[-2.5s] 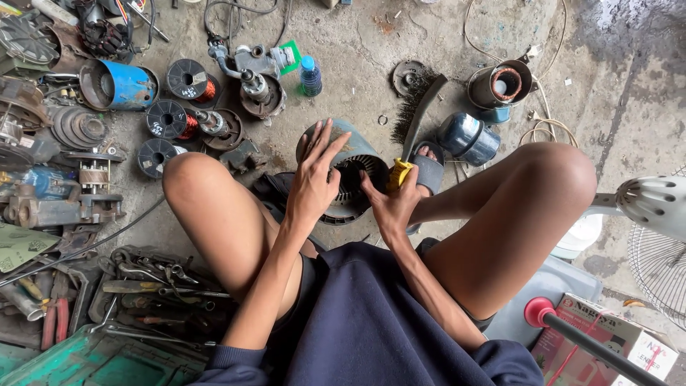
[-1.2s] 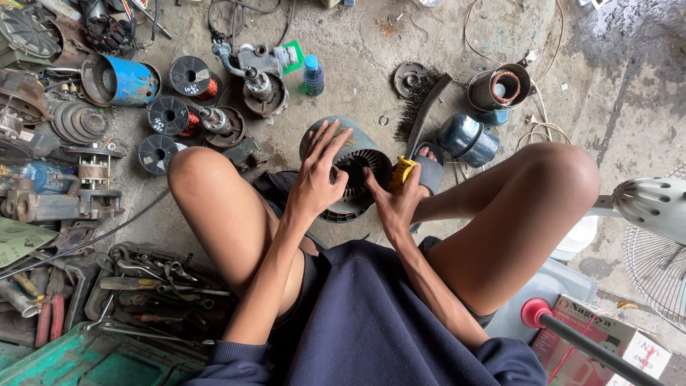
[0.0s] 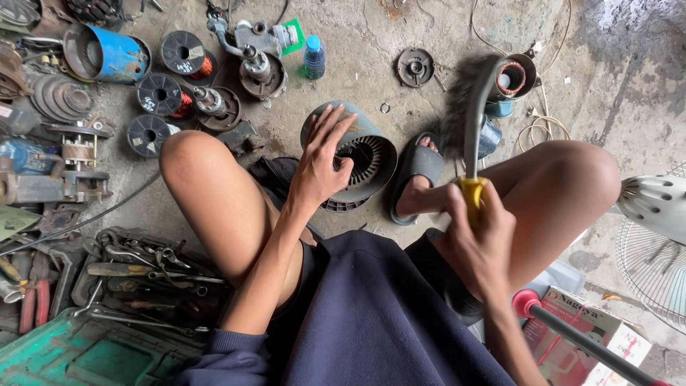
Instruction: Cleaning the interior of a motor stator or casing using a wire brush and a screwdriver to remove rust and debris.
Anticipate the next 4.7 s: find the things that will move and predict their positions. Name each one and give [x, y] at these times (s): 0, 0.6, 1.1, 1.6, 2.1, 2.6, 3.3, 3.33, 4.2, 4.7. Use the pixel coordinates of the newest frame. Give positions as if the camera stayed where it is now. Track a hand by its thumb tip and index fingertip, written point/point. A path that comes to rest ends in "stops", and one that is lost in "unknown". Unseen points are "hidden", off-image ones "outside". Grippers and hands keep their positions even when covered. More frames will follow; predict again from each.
wire brush with yellow handle: [472, 145] [378, 176] [369, 182] [357, 162] [357, 163] [354, 155] [362, 164] [363, 164] [364, 179] [360, 169]
left hand: [344, 158]/[356, 115] [361, 153]/[362, 127] [350, 145]/[353, 124] [347, 143]/[350, 123] [345, 139]/[349, 119] [340, 139]/[347, 120] [341, 140]/[346, 119] [341, 140]/[346, 120] [352, 151]/[353, 133] [356, 152]/[356, 134]
right hand: [446, 190]/[455, 192] [388, 201]/[398, 194] [383, 199]/[396, 199] [374, 181]/[378, 182] [375, 177]/[376, 179] [365, 177]/[374, 167] [383, 182]/[383, 164] [384, 184]/[384, 165] [388, 201]/[391, 193] [372, 177]/[374, 174]

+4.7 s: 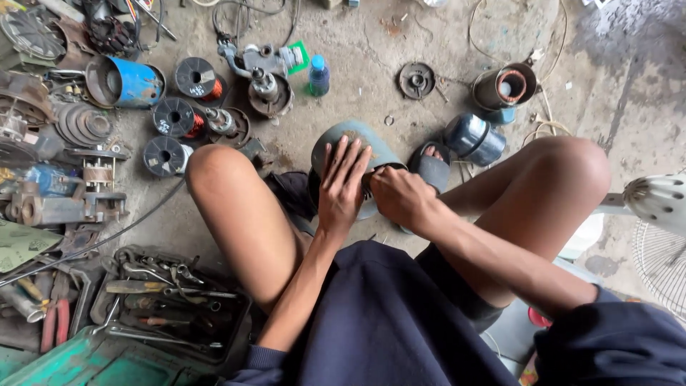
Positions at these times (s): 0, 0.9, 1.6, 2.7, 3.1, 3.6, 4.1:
wire brush with yellow handle: [372, 180] [378, 188] [375, 186] [373, 177] [386, 180] [393, 182] [396, 183]
left hand: [371, 165]/[371, 147] [368, 165]/[369, 149] [365, 158]/[368, 143] [355, 158]/[365, 143] [352, 152]/[361, 135] [353, 158]/[362, 140] [354, 157]/[363, 141]
right hand: [385, 188]/[387, 185] [404, 207]/[403, 200] [394, 199]/[399, 195] [385, 197]/[392, 198] [416, 210]/[395, 186] [415, 188]/[423, 197] [413, 207]/[432, 202]

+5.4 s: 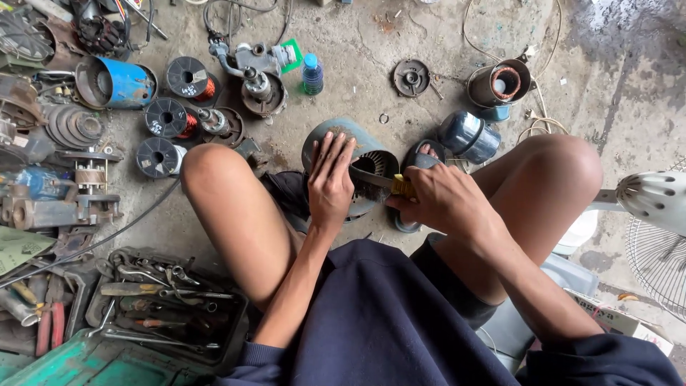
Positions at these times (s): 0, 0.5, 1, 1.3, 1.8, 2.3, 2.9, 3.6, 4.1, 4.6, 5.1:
wire brush with yellow handle: [383, 182] [361, 170] [365, 176] [361, 170] [372, 181] [377, 176] [370, 169] [365, 166] [378, 173] [390, 184] [373, 178]
left hand: [351, 154]/[353, 138] [354, 154]/[355, 139] [353, 154]/[354, 138] [358, 156]/[358, 139] [355, 151]/[355, 136] [357, 151]/[360, 136] [361, 152]/[360, 136] [362, 153]/[361, 136] [359, 153]/[360, 137] [363, 156]/[362, 142] [365, 157]/[364, 142]
right hand: [402, 208]/[417, 190] [363, 187]/[376, 173] [373, 194]/[386, 183] [369, 190]/[380, 176] [405, 205]/[397, 185] [388, 202]/[401, 185] [376, 188]/[388, 180] [370, 187]/[379, 170] [394, 207]/[401, 189] [408, 209]/[421, 196] [372, 193]/[385, 187]

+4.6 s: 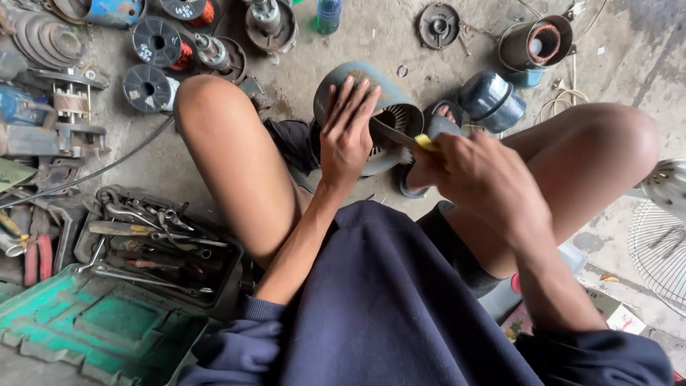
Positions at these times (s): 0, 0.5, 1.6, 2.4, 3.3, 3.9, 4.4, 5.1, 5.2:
grey-blue cylindrical motor stator casing: [369, 117] [368, 114] [379, 114] [378, 109] [379, 107] [372, 105] [374, 102] [367, 111] [367, 111]
wire brush with yellow handle: [407, 140] [387, 133] [408, 141] [375, 130] [389, 126] [384, 123] [393, 134] [412, 144] [410, 145]
left hand: [379, 106]/[380, 87] [382, 106]/[383, 88] [386, 107]/[384, 86] [384, 102]/[384, 83] [388, 100]/[385, 81] [379, 99]/[380, 79] [362, 102]/[377, 78] [363, 107]/[373, 87] [364, 110]/[374, 88]
right hand: [426, 171]/[440, 157] [384, 150]/[399, 144] [422, 151]/[430, 161] [380, 160]/[385, 144] [387, 142]/[402, 150] [382, 138]/[385, 137] [397, 147]/[418, 161] [432, 175]/[444, 159] [429, 175]/[446, 159]

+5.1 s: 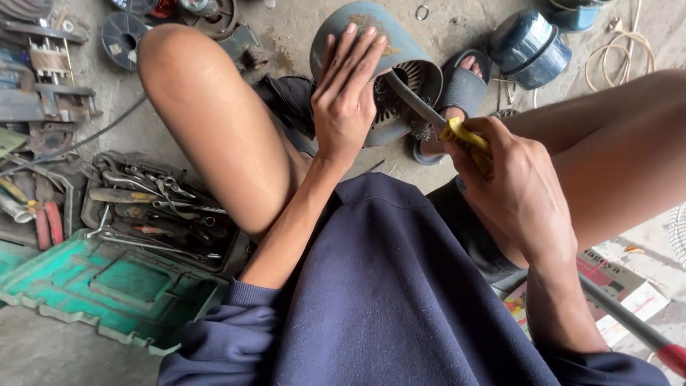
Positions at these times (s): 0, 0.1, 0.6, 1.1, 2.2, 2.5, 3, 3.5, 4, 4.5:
grey-blue cylindrical motor stator casing: [376, 72] [376, 72] [368, 72] [369, 81] [371, 79] [372, 78] [368, 87] [370, 86] [372, 80] [384, 62]
wire brush with yellow handle: [429, 114] [427, 116] [389, 99] [404, 117] [392, 95] [391, 102] [405, 129] [444, 137] [626, 93] [457, 31]
left hand: [372, 66]/[384, 39] [372, 70]/[384, 41] [389, 70]/[384, 45] [390, 73]/[390, 50] [394, 75]/[392, 48] [390, 77]/[392, 48] [387, 77]/[382, 54] [386, 80]/[384, 54] [377, 69]/[378, 44] [371, 55]/[377, 28]
right hand: [453, 154]/[469, 133] [449, 153]/[472, 133] [393, 113]/[416, 121] [411, 145]/[431, 138] [391, 110]/[402, 98] [391, 121]/[408, 113] [418, 149]/[438, 152] [471, 167]/[475, 151] [570, 156]/[612, 110] [401, 66]/[468, 30]

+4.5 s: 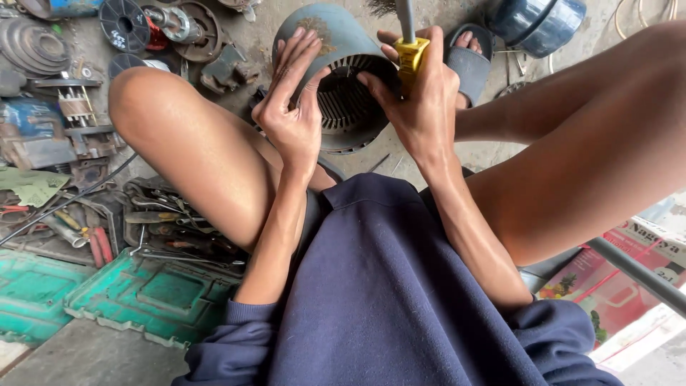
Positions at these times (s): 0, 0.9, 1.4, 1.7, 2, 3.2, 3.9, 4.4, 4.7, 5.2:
grey-blue cylindrical motor stator casing: [337, 77] [334, 71] [340, 72] [345, 74] [345, 71] [347, 78] [340, 86] stops
wire brush with yellow handle: [408, 32] [402, 7] outside outside outside outside outside outside outside [481, 99]
left hand: [325, 70]/[321, 45] [372, 132]/[355, 117] [419, 142]/[357, 98] [424, 140]/[364, 109] [431, 143]/[367, 109] [438, 146]/[391, 121] [423, 163]/[394, 132] [387, 99]/outside [376, 88]/[334, 9] [363, 74]/[333, 10]
right hand: [358, 76]/[418, 31] [365, 71]/[406, 40] [369, 76]/[416, 39] [370, 74]/[419, 38] [371, 73]/[420, 38] [374, 81]/[420, 44] [378, 80]/[421, 44] [374, 83]/[421, 39] [371, 81]/[423, 41] [481, 160]/[515, 175]

